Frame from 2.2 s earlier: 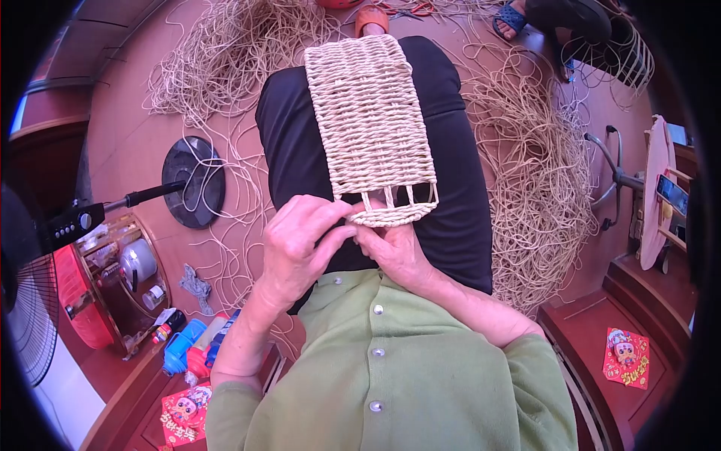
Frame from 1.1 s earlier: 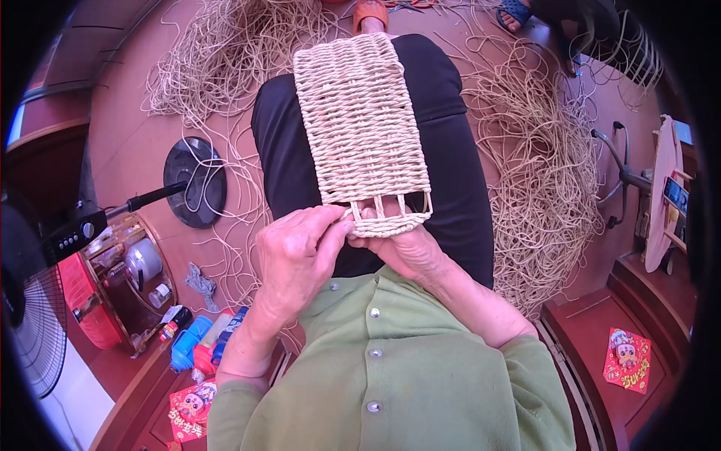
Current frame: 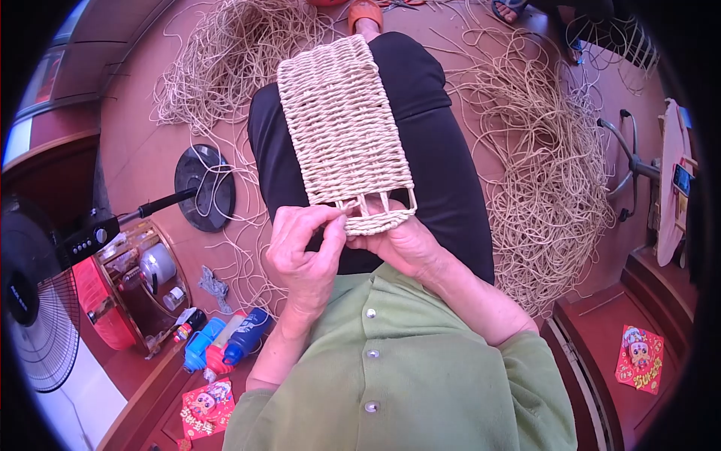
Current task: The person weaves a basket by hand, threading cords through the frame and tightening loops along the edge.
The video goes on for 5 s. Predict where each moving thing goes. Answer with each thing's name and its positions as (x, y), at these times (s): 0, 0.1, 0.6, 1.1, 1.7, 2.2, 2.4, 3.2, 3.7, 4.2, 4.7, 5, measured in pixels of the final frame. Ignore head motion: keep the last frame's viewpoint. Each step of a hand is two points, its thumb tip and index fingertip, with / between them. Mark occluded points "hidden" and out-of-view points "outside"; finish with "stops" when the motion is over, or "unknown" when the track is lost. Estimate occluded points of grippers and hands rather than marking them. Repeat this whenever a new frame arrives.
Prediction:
woven basket: (344, 130) (346, 130) (352, 132) (350, 134) (347, 136) (345, 138) (345, 139) (324, 160) (314, 158) (324, 138) (340, 117) (339, 117)
left hand: (336, 218)/(335, 210) (336, 219)/(333, 211) (341, 234)/(347, 215) (336, 247)/(348, 211) (344, 239)/(344, 212) (348, 241)/(350, 220) (355, 244)/(349, 215) (330, 240)/(318, 221) (300, 231)/(302, 223) (353, 250)/(335, 218) (368, 243)/(346, 197) (368, 240)/(359, 209)
right hand: (368, 204)/(346, 205) (369, 206)/(348, 210) (381, 207)/(357, 206) (361, 216)/(346, 204) (361, 212)/(349, 198) (371, 226)/(360, 218) (373, 211)/(359, 199) (368, 256)/(351, 228) (396, 247)/(393, 245) (377, 189)/(339, 213) (376, 208)/(354, 204) (382, 199)/(359, 198)

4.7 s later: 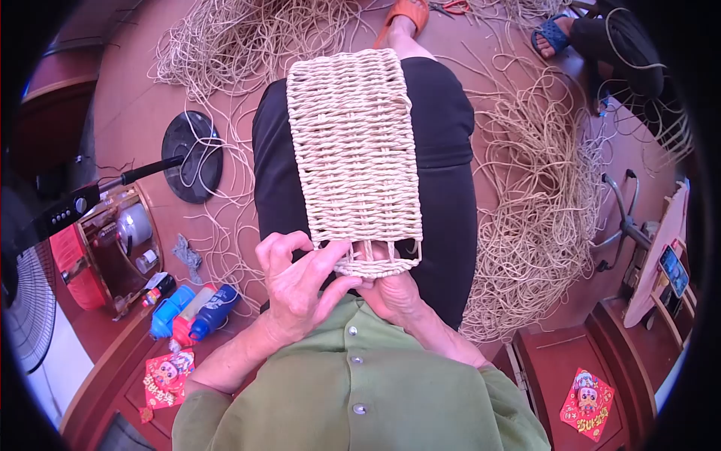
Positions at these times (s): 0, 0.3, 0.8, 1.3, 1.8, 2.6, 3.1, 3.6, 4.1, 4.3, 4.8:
woven basket: (355, 158) (355, 161) (327, 211) (360, 173) (371, 162) stops
length of beige weaving cord: hidden hidden hidden hidden hidden hidden hidden (276, 196) (224, 231) (203, 320) (422, 282)
left hand: (356, 283)/(344, 240) (356, 280)/(354, 252) (264, 283)/(245, 266) (315, 255)/(302, 248) (242, 239)/(240, 228) (275, 271)/(277, 271) (265, 217)/(262, 212) (302, 231)/(296, 226) (246, 254)/(257, 242) (259, 352)/(271, 349) (174, 302)/(191, 289)
right hand: (369, 246)/(347, 233) (378, 244)/(354, 233) (377, 272)/(367, 286) (468, 300)/(450, 309) (507, 234)/(502, 231) (487, 217)/(488, 215) (503, 193)/(501, 186) (491, 232)/(495, 231) (344, 329)/(336, 289) (297, 355)/(278, 337) (661, 313)/(659, 302)

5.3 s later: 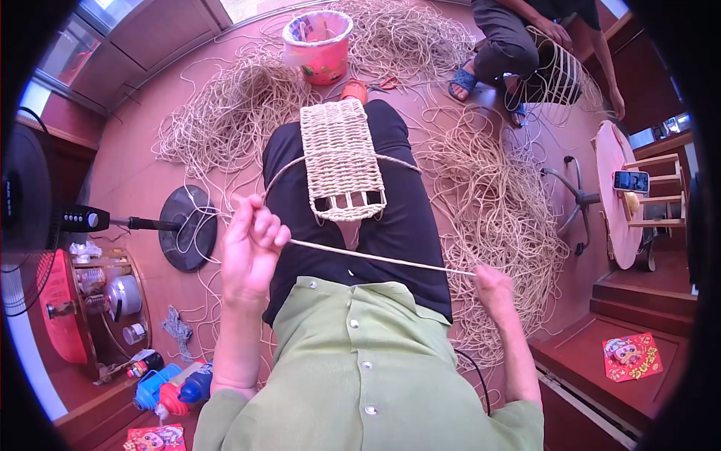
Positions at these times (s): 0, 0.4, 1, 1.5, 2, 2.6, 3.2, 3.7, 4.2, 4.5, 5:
length of beige weaving cord: (366, 257) (419, 247) (559, 204) (515, 224) (418, 260) (350, 270) (353, 269) (354, 271) (370, 261) (366, 268) (359, 260)
left hand: (253, 200)/(269, 203) (384, 263)/(391, 260) (255, 196)/(263, 194) (330, 198)/(356, 198) (323, 251)/(347, 251) (292, 234)/(291, 229) (322, 228)/(323, 216) (330, 213)/(334, 208) (361, 207)/(369, 196) (343, 216)/(348, 207) (340, 203)/(347, 189)
right hand: (469, 283)/(475, 280) (395, 261)/(389, 246) (600, 192)/(599, 187) (409, 222)/(403, 205) (350, 272)/(349, 283) (341, 243)/(330, 241) (351, 220)/(338, 218) (353, 215)/(340, 212) (367, 230)/(352, 225) (360, 226)/(347, 218) (368, 217)/(358, 207)

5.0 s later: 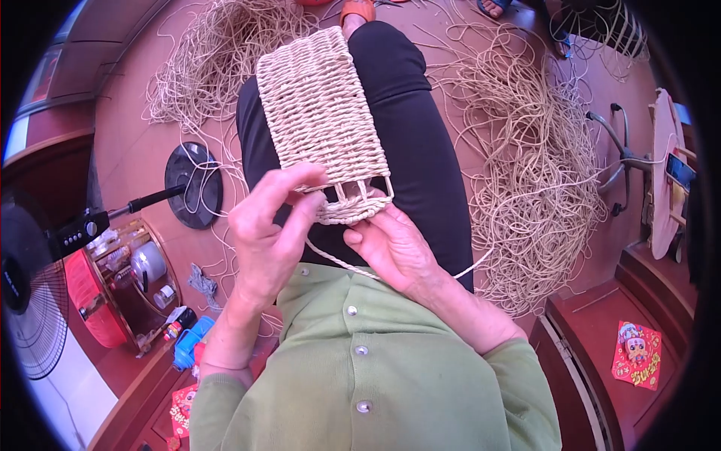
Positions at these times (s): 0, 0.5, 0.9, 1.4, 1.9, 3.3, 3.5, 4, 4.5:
woven basket: (322, 122) (323, 124) (321, 120) (318, 118) (313, 126) (311, 121) (312, 122) (332, 120) (333, 112)
length of beige weaving cord: (355, 269) (355, 272) (361, 275) (373, 272) (375, 268) (399, 267) (388, 261) (472, 265) (469, 265)
left hand: (324, 196)/(330, 177) (305, 202)/(298, 174) (356, 204)/(357, 190) (373, 199)/(373, 189) (320, 228)/(306, 203) (363, 224)/(365, 205) (352, 222)/(364, 202) (377, 236)/(395, 212) (379, 209)/(385, 204)
right hand: (369, 200)/(356, 183) (379, 194)/(366, 180) (386, 191)/(367, 178) (398, 219)/(382, 194) (414, 194)/(410, 184) (424, 206)/(430, 192) (392, 220)/(400, 207) (404, 215)/(400, 208) (410, 211)/(396, 191)

